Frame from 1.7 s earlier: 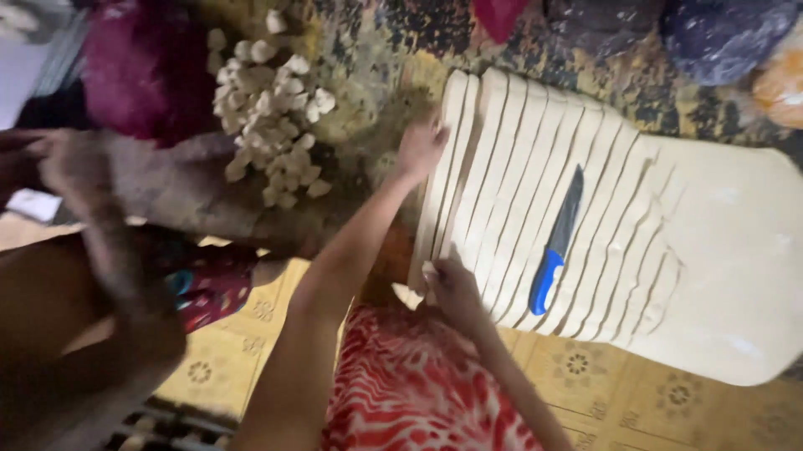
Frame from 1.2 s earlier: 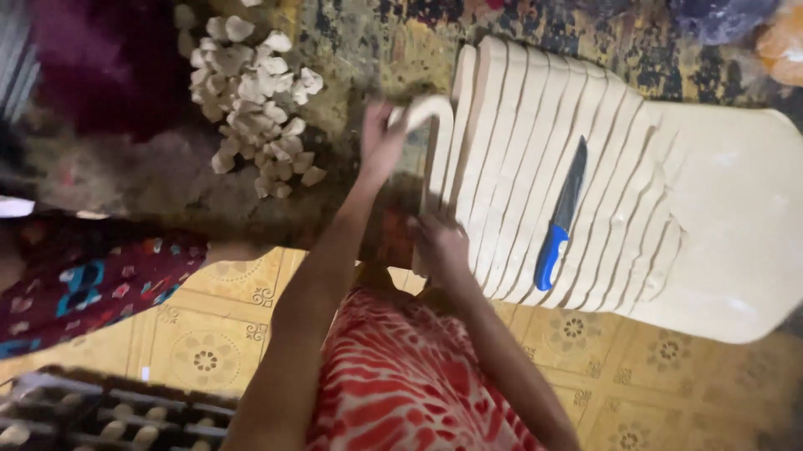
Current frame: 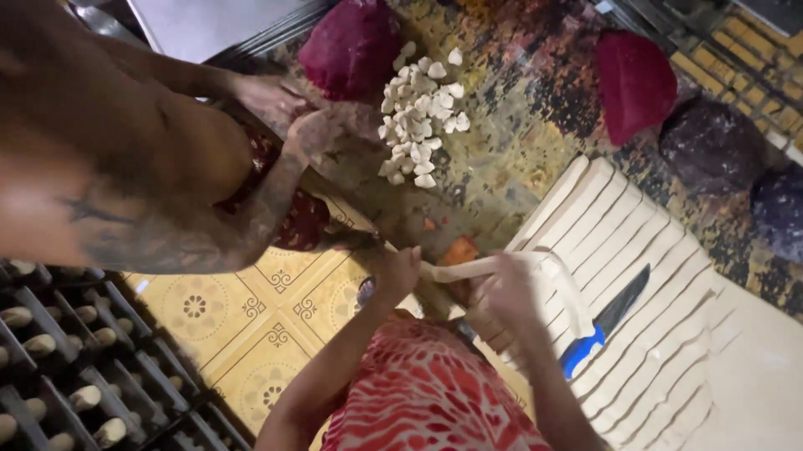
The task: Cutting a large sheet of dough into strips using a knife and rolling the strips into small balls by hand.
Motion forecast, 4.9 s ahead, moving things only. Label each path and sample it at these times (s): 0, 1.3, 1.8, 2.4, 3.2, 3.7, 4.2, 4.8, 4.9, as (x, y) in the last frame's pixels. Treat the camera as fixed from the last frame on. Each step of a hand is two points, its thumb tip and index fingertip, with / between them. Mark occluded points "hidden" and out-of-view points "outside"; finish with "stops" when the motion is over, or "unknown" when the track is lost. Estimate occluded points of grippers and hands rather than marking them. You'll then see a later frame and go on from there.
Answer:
long dough strip: (537, 259) (546, 267) (551, 269) (552, 269) (556, 278) (555, 279) (557, 280) (556, 290) (552, 283)
left hand: (416, 248)/(415, 265) (434, 255)/(423, 273) (443, 274)/(439, 266) (432, 219)/(416, 211) (443, 223)/(431, 221) (447, 254)/(437, 270) (447, 269)/(446, 259) (456, 234)/(448, 212) (463, 255)/(462, 249)
right hand: (477, 276)/(492, 255) (428, 293)/(437, 285) (446, 287)/(441, 266) (437, 281)/(448, 274) (446, 278)/(447, 274) (452, 284)/(451, 283) (451, 273)/(457, 259) (443, 270)/(453, 267) (451, 264)/(456, 257)

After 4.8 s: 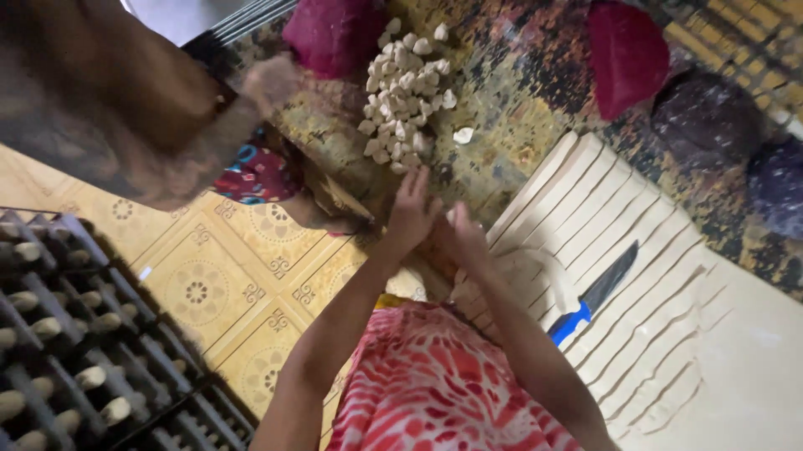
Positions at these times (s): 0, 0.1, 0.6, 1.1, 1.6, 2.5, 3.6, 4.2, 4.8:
long dough strip: (533, 256) (534, 251) (531, 251) (528, 254) (527, 264) (526, 266) (516, 268) (513, 271) (506, 264)
left hand: (440, 204)/(431, 181) (447, 226)/(448, 220) (436, 192)/(425, 202) (449, 227)/(438, 241) (452, 233)/(453, 217) (455, 230)/(445, 245) (445, 180)/(432, 176) (459, 216)/(448, 232) (458, 238)/(454, 243)
right hand: (422, 238)/(435, 236) (433, 233)/(439, 227) (430, 249)/(439, 250) (442, 254)/(453, 249) (456, 244)/(451, 218) (463, 262)/(457, 239) (447, 241)/(456, 236) (451, 252)/(457, 253) (451, 259)/(463, 231)

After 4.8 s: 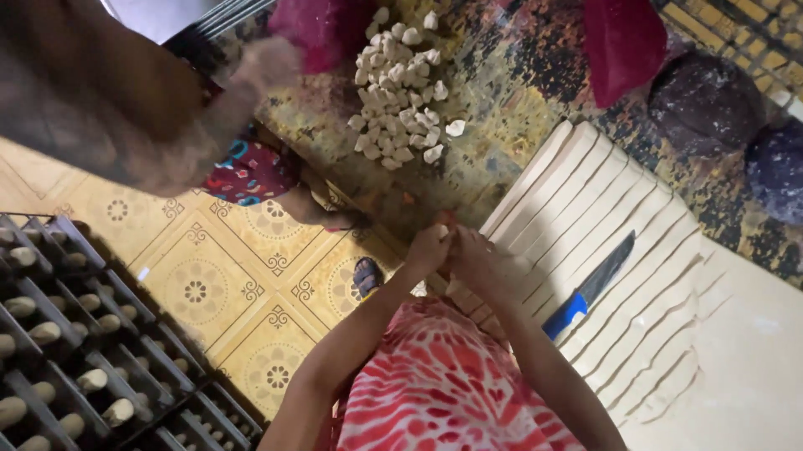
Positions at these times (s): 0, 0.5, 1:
left hand: (450, 237)/(446, 243) (448, 223)/(436, 238) (454, 227)/(449, 207)
right hand: (444, 258)/(455, 229) (436, 259)/(444, 252) (444, 245)/(449, 215)

